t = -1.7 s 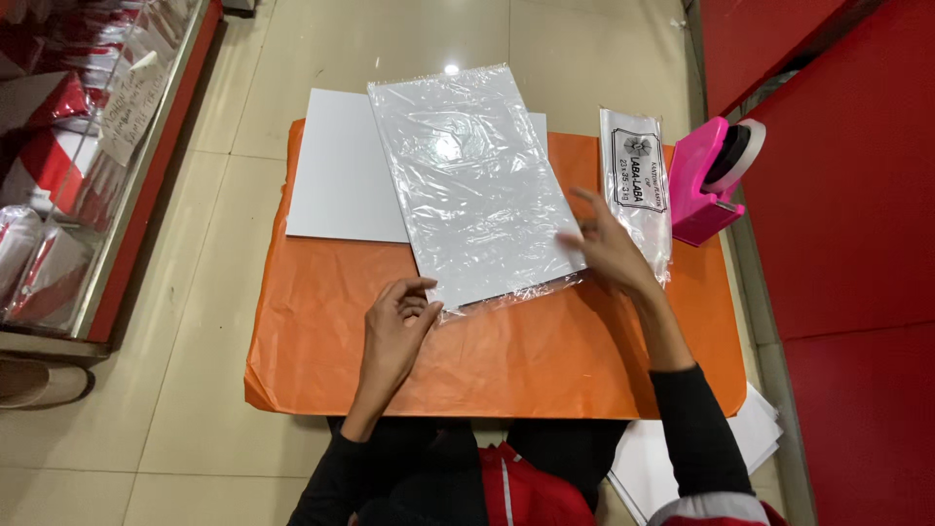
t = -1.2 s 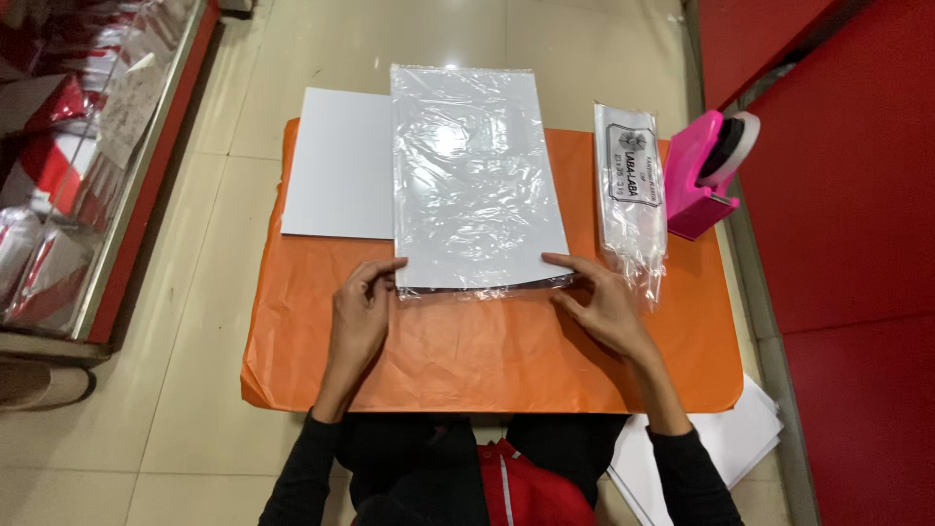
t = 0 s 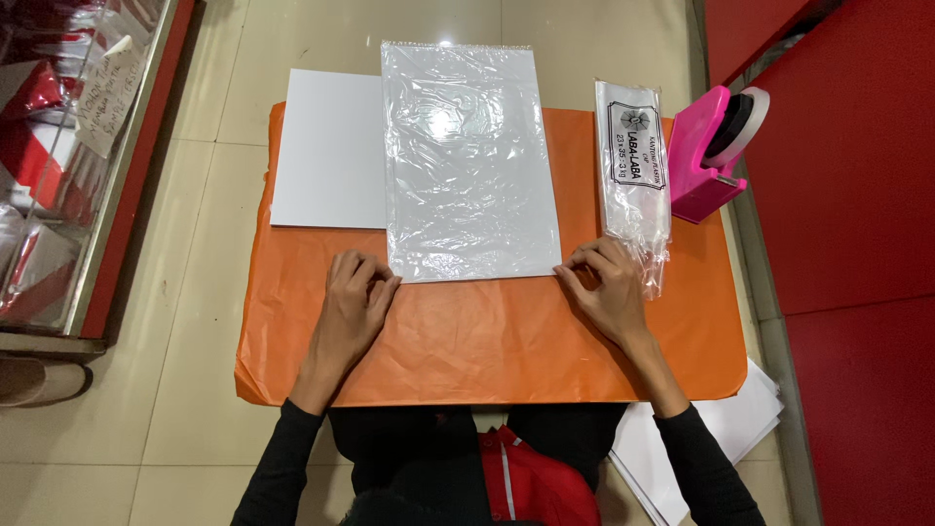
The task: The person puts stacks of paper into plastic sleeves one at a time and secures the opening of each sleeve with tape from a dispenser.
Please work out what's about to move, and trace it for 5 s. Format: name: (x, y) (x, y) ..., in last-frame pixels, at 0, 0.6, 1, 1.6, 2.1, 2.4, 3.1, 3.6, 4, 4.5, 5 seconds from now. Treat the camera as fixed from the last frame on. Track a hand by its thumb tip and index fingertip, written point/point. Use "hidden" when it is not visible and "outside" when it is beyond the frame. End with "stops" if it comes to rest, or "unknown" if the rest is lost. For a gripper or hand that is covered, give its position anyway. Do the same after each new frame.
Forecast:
left hand: (398, 278)/(388, 283) (391, 270)/(381, 276) (379, 274)/(383, 263) (504, 327)/(491, 278) (503, 323)/(493, 273) (506, 324)/(495, 277) (505, 323)/(494, 276) (505, 325)/(496, 275) (498, 314)/(489, 272) (504, 308)/(490, 262) (499, 307)/(488, 263)
right hand: (557, 266)/(568, 269) (544, 261)/(536, 264) (540, 260)/(516, 270) (542, 261)/(520, 266) (742, 158)/(718, 172) (744, 163)/(732, 167) (692, 209)/(700, 214) (507, 242)/(508, 247) (496, 252)/(510, 265) (502, 259)/(517, 268) (502, 261)/(521, 267)

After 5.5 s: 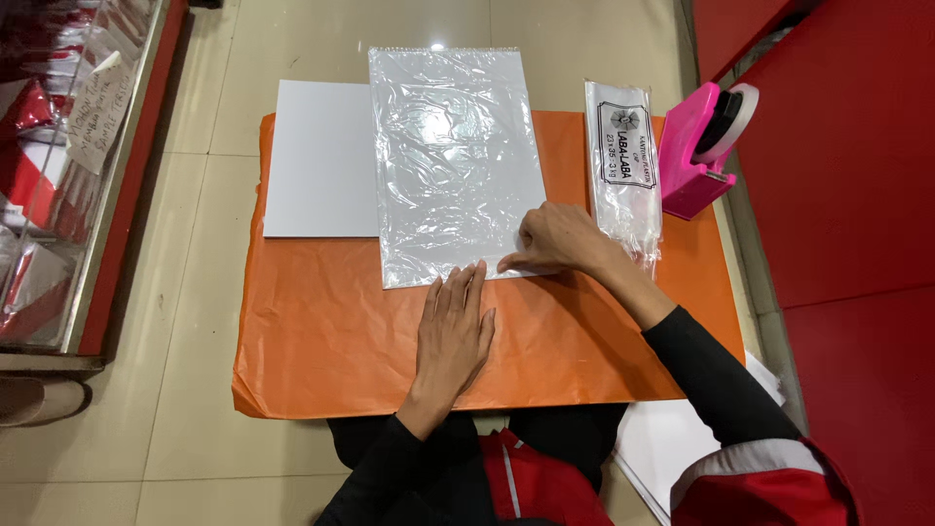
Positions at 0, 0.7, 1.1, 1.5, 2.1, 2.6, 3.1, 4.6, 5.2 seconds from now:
paper stack in clear plastic sleeve: (457, 164) (457, 166) (457, 165) (451, 165) (451, 165) (449, 164) (447, 164) (449, 174) (474, 194)
left hand: (494, 309)/(483, 267) (479, 310)/(470, 268) (486, 310)/(473, 270) (474, 306)/(457, 273) (522, 333)/(517, 291) (522, 331)/(515, 290) (521, 330)/(521, 289) (497, 294)/(502, 291) (517, 298)/(520, 307)
right hand: (503, 265)/(538, 261) (736, 160)/(718, 182) (744, 169)/(736, 173) (687, 205)/(684, 205) (514, 246)/(513, 249) (503, 271)/(514, 284) (502, 280)/(516, 290) (517, 260)/(519, 246) (581, 255)/(588, 232)

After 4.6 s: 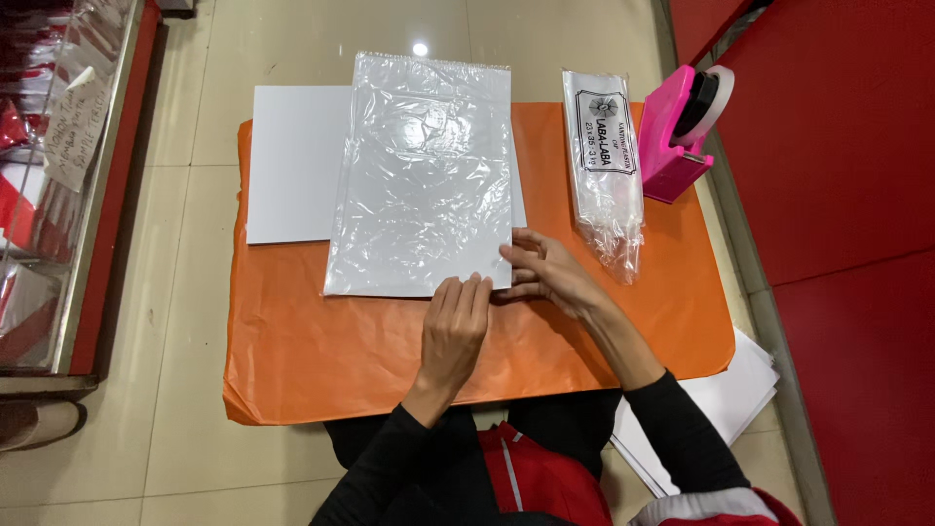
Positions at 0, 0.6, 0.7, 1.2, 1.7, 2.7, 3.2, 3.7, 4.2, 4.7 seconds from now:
paper stack in clear plastic sleeve: (427, 171) (451, 189) (456, 188) (464, 189) (461, 188) (454, 187) (454, 188) (456, 189) (460, 182) (467, 177)
left hand: (482, 287)/(486, 285) (501, 290)/(503, 299) (514, 297)/(518, 303) (531, 319)/(537, 309) (523, 322)/(537, 306) (428, 345)/(415, 309) (434, 343)/(421, 301) (421, 344)/(420, 301) (430, 332)/(429, 293) (435, 330)/(436, 286)
right hand: (500, 252)/(503, 238) (562, 243)/(568, 220) (671, 181)/(680, 173) (718, 130)/(711, 136) (657, 182)/(664, 188) (431, 296)/(442, 306) (427, 306)/(451, 308) (437, 309)/(456, 301) (546, 226)/(541, 211) (697, 138)/(689, 158)

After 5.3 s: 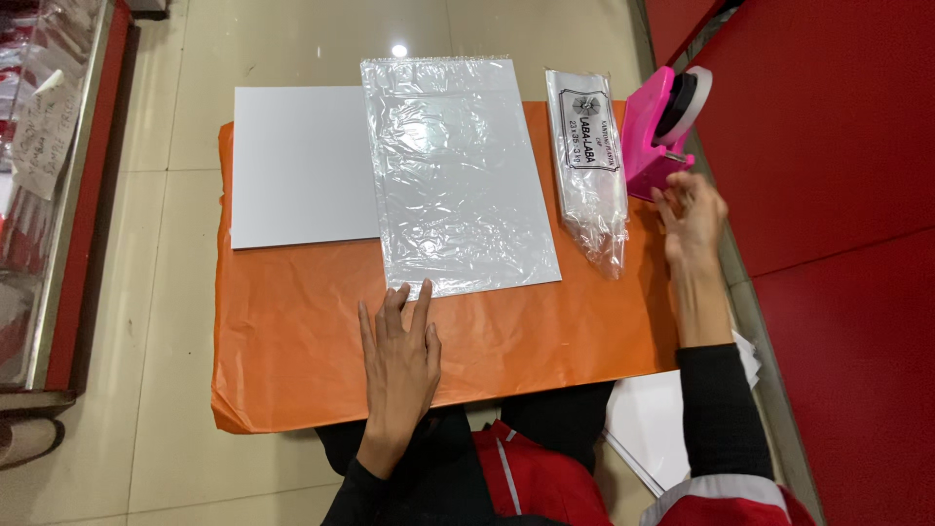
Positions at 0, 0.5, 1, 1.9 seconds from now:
left hand: (427, 325)/(427, 281) (421, 333)/(420, 292) (409, 340)/(398, 298) (403, 328)/(389, 289)
right hand: (680, 173)/(680, 178) (622, 175)/(620, 174) (401, 278)/(408, 286) (408, 285)/(421, 282)

